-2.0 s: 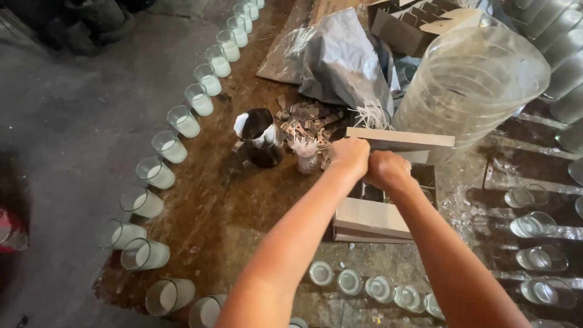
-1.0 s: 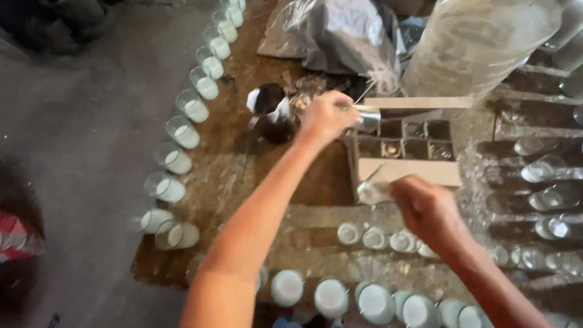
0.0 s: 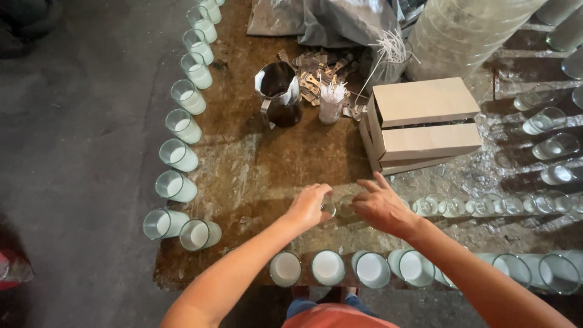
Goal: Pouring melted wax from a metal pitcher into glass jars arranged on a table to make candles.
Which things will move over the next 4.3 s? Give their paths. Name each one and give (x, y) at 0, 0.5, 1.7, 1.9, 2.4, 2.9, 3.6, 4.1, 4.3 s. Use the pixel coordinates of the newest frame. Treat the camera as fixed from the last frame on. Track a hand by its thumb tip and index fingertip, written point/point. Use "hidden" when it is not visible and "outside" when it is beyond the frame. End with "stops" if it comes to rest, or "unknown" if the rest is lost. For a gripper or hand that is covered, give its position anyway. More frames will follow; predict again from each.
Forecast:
small clear glass: hidden hidden hidden hidden (456, 90) (419, 120) (292, 203) stops
small clear glass: hidden hidden hidden hidden hidden (368, 99) (271, 199) hidden hidden
left hand: (330, 220)/(331, 195) (328, 178)/(335, 163) (431, 93)/(427, 96) (434, 92)/(429, 94) (435, 84)/(432, 84) (350, 119)/(357, 105) (278, 217)/(277, 192) (285, 222)/(283, 183) (298, 219)/(302, 191)
right hand: (360, 212)/(358, 212) (431, 146)/(419, 140) (459, 99)/(456, 106) (462, 101)/(458, 105) (476, 98)/(465, 99) (447, 130)/(441, 128) (302, 213)/(309, 210) (328, 215)/(321, 187) (331, 223)/(325, 199)

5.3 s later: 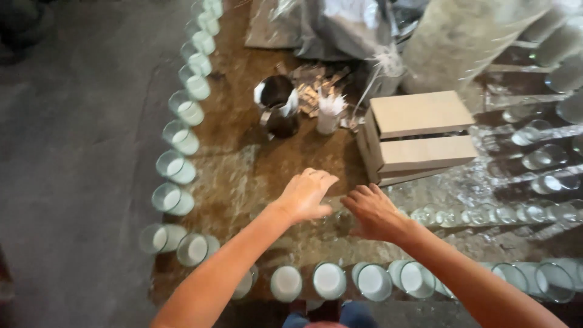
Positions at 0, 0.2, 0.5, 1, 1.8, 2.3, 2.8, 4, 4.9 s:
small clear glass: hidden hidden hidden hidden hidden (287, 161) (237, 210) stops
small clear glass: hidden hidden hidden hidden (408, 128) (448, 79) (307, 147) (238, 187) (233, 187)
left hand: (328, 209)/(334, 180) (354, 157)/(367, 143) (366, 128)/(375, 104) (385, 133)/(384, 127) (379, 111)/(378, 113) (268, 148)/(283, 145) (232, 197)/(237, 197) (106, 248)/(116, 231) (342, 151)/(357, 144)
right hand: (354, 235)/(348, 206) (405, 187)/(405, 178) (471, 139)/(462, 137) (419, 134)/(417, 133) (404, 133)/(410, 112) (448, 107)/(440, 95) (304, 160)/(302, 133) (243, 195)/(226, 176) (386, 173)/(376, 171)

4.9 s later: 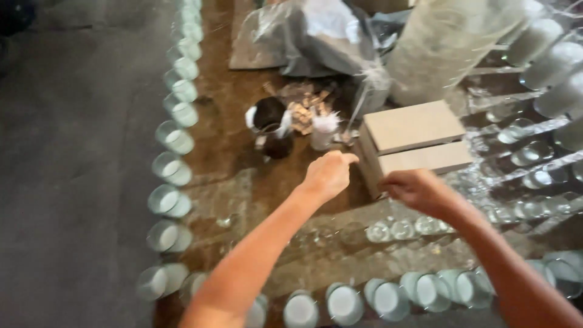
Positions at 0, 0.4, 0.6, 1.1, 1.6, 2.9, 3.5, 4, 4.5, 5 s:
small clear glass: hidden hidden hidden (434, 132) (515, 90) (304, 188) (242, 173) (235, 165) stops
left hand: (343, 170)/(356, 161) (363, 142)/(375, 127) (383, 124)/(382, 101) (424, 129)/(430, 125) (427, 138)/(428, 138) (227, 192)/(231, 199) (234, 200)/(238, 202) (182, 217)/(193, 211) (245, 188)/(251, 184) (379, 158)/(381, 156)
right hand: (391, 189)/(380, 188) (480, 145)/(470, 141) (447, 138)/(448, 133) (433, 141)/(442, 126) (530, 92)/(544, 82) (300, 208)/(300, 179) (244, 187)/(239, 158) (243, 176)/(230, 158) (271, 182)/(258, 164) (432, 171)/(428, 146)

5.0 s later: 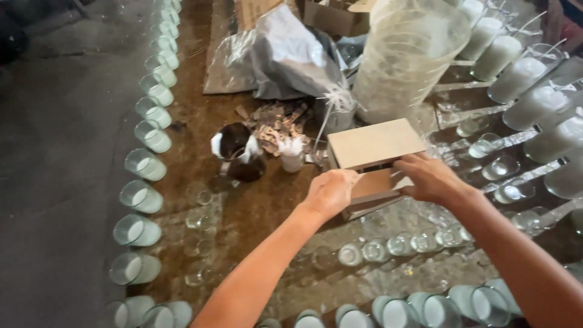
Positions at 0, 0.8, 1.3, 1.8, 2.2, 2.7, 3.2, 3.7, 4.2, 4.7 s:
cardboard box with dividers: (376, 162) (386, 169) (393, 173) (388, 164) (388, 164) (388, 164) (388, 164) (388, 164) (381, 164) (390, 167)
small clear glass: hidden hidden hidden (417, 160) (419, 163) (404, 188) (312, 175) (297, 198) stops
small clear glass: hidden hidden (379, 185) (386, 178) (393, 171) (403, 162) (301, 188) (261, 215) (256, 210) (256, 210)
left hand: (349, 181)/(352, 178) (361, 212)/(354, 186) (359, 198)/(365, 201) (368, 185)/(364, 181) (373, 168)/(368, 171) (400, 139)/(397, 141) (306, 204)/(300, 179) (267, 224)/(257, 200) (358, 204)/(354, 207) (337, 208)/(372, 207)
right hand: (401, 193)/(395, 168) (442, 186)/(443, 177) (419, 172)/(412, 167) (443, 151)/(439, 148) (442, 156)/(436, 149) (418, 174)/(414, 176) (306, 186)/(299, 179) (312, 210)/(306, 205) (407, 167)/(400, 162) (396, 180)/(401, 176)

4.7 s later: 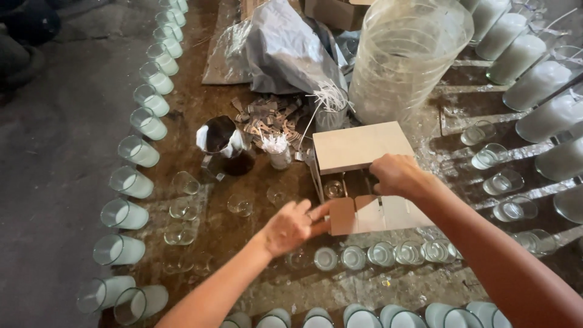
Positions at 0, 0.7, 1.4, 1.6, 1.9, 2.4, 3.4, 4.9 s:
small clear glass: hidden (430, 128) (289, 226) (281, 227) (272, 229) stops
small clear glass: (334, 189) (308, 178) (276, 165) (220, 197) (204, 214) (208, 221) (197, 215) outside
left hand: (311, 212)/(344, 215) (323, 191)/(336, 182) (257, 173)/(266, 153) (220, 219)/(230, 179) (216, 227)/(212, 205) (209, 232)/(207, 211) (206, 231)/(210, 214) (11, 306)/(12, 259)
right hand: (378, 188)/(384, 185) (457, 148)/(446, 119) (284, 245)/(273, 207) (273, 237)/(261, 201) (278, 247)/(257, 215) (375, 223)/(359, 190) unknown

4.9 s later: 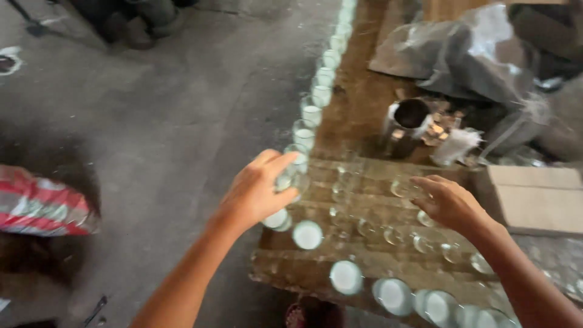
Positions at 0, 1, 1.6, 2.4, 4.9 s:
small clear glass: (291, 180) (194, 151) (311, 96) (356, 134) (355, 90)
left hand: (292, 191)/(298, 155) (189, 158)/(200, 131) (303, 96)/(323, 81) (344, 130)/(362, 131) (303, 37)/(313, 35)
right hand: (415, 201)/(413, 182) (401, 207)/(420, 195) (389, 181)/(412, 173) (332, 129)/(360, 124) (434, 223)/(437, 224)

